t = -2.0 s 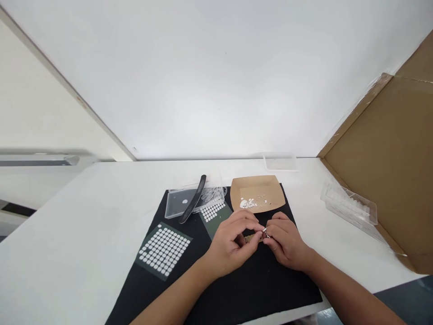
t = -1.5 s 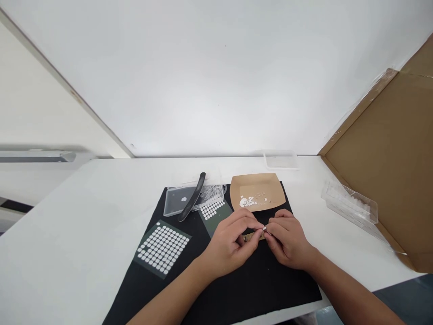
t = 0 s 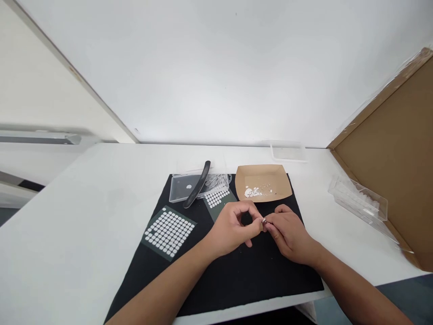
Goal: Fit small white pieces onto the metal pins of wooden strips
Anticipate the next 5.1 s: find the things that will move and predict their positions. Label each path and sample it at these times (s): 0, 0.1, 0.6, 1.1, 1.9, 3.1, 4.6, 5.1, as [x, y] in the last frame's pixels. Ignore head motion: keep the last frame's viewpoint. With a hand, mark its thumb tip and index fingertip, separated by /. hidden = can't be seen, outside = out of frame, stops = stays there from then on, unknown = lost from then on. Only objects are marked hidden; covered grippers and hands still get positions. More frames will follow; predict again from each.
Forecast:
left hand: [267, 225]/[261, 226] [267, 222]/[263, 226] [259, 219]/[260, 224] [258, 223]/[257, 228] [259, 226]/[263, 225] [258, 229]/[256, 231] [270, 228]/[266, 225] [266, 225]/[264, 225]

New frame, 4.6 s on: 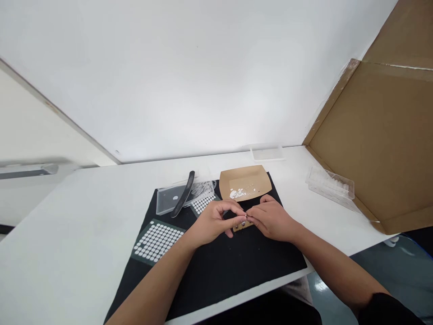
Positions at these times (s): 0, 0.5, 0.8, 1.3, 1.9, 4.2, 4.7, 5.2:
metal pin with white tip: [246, 216] [246, 216] [245, 215] [244, 216] [244, 223] [248, 227] [248, 226] [250, 215]
left hand: [248, 219]/[246, 219] [245, 218]/[245, 218] [232, 207]/[239, 207] [219, 210]/[232, 209] [239, 224]/[246, 221] unknown
right hand: [248, 217]/[250, 222] [247, 217]/[250, 221] [247, 215]/[249, 219] [247, 217]/[249, 221] [250, 224]/[249, 239] [250, 229]/[252, 236] [250, 228]/[252, 235] [253, 214]/[252, 225]

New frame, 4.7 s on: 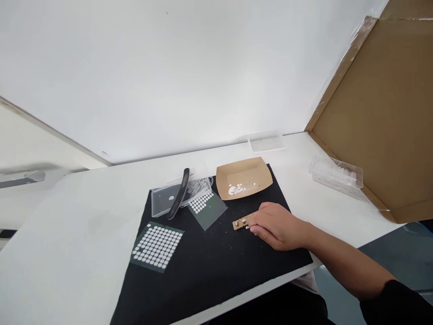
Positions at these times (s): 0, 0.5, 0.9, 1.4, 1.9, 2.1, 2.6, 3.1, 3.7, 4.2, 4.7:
metal pin with white tip: [248, 227] [249, 215] [245, 216] [245, 218] [243, 218] [242, 219] [241, 222] stops
right hand: [249, 230]/[253, 236] [252, 215]/[252, 225] [249, 220]/[251, 227] [248, 219]/[250, 226] [245, 221]/[248, 226] [245, 221]/[246, 226] [244, 224]/[246, 234] [242, 226]/[248, 237] [244, 225]/[252, 240] [242, 223]/[250, 239] [244, 222]/[249, 235]

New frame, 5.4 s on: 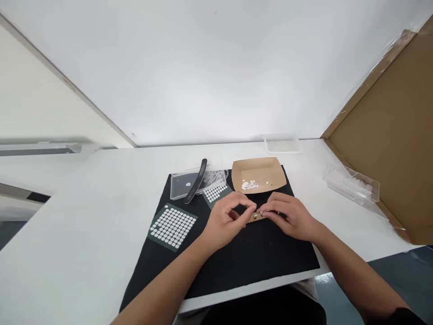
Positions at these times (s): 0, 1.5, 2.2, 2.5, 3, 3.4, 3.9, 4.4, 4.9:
metal pin with white tip: [260, 213] [270, 212] [269, 211] [268, 211] [268, 211] hidden hidden hidden hidden
metal pin with white tip: hidden [276, 209] [276, 209] [276, 209] [279, 199] [263, 216] [261, 213] [259, 213] [254, 214]
left hand: [255, 208]/[256, 209] [257, 217]/[259, 214] [256, 218]/[259, 215] [257, 217]/[258, 216] [257, 220]/[258, 215] [259, 216]/[264, 211] [258, 214]/[260, 213] [255, 214]/[260, 214] [251, 214]/[249, 220]
right hand: [265, 214]/[258, 214] [268, 215]/[267, 210] [269, 213]/[269, 212] [273, 213]/[272, 208] [276, 199]/[278, 202] [258, 219]/[263, 220] [259, 221]/[262, 218] [261, 215]/[262, 217] [256, 219]/[258, 219]

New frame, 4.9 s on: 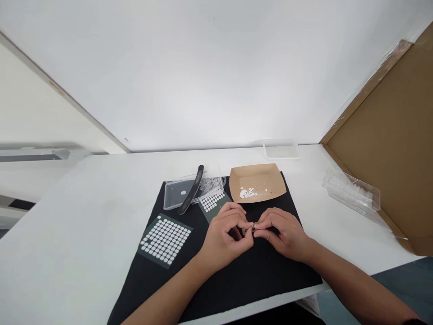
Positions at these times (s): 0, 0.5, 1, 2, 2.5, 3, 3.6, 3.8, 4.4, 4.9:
metal pin with white tip: [253, 227] [254, 230] [254, 231] [258, 228] [256, 228] [257, 225] [259, 224] [265, 220] [276, 218] [276, 219]
left hand: [250, 227]/[248, 234] [249, 233]/[246, 239] [257, 235]/[251, 241] [258, 235]/[257, 235] [257, 228]/[256, 231] [254, 226]/[254, 227] [256, 223]/[256, 226] [254, 220]/[251, 223] [252, 223]/[254, 227] [251, 223]/[254, 226]
right hand: [255, 233]/[257, 232] [256, 235]/[257, 236] [257, 234]/[259, 233] [260, 231]/[258, 229] [259, 230]/[255, 228] [260, 225]/[258, 227] [260, 226]/[259, 227] [265, 223]/[263, 224] [278, 220]/[278, 221] [277, 220]/[277, 222]

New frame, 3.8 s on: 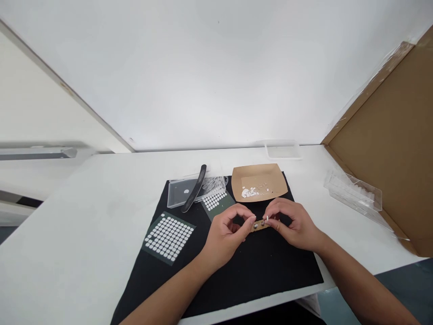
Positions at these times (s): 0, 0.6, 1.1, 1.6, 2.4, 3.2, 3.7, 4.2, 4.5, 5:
metal pin with white tip: [267, 218] [278, 217] [277, 218] [277, 218] [278, 218] [277, 218] hidden hidden hidden hidden
left hand: [256, 218]/[253, 221] [254, 222]/[256, 225] [253, 222]/[256, 224] [244, 203]/[246, 204] [261, 231]/[261, 219] [257, 223]/[258, 225] [260, 228]/[264, 227] [262, 229]/[258, 228] [260, 227]/[260, 225] [259, 225]/[263, 223]
right hand: [267, 221]/[265, 222] [279, 219]/[280, 220] [279, 219]/[279, 221] [279, 220]/[278, 221] [280, 221]/[278, 220] [279, 221]/[278, 221] [274, 229]/[275, 223] [261, 234]/[260, 229] [262, 233]/[259, 228] [261, 226]/[259, 223]

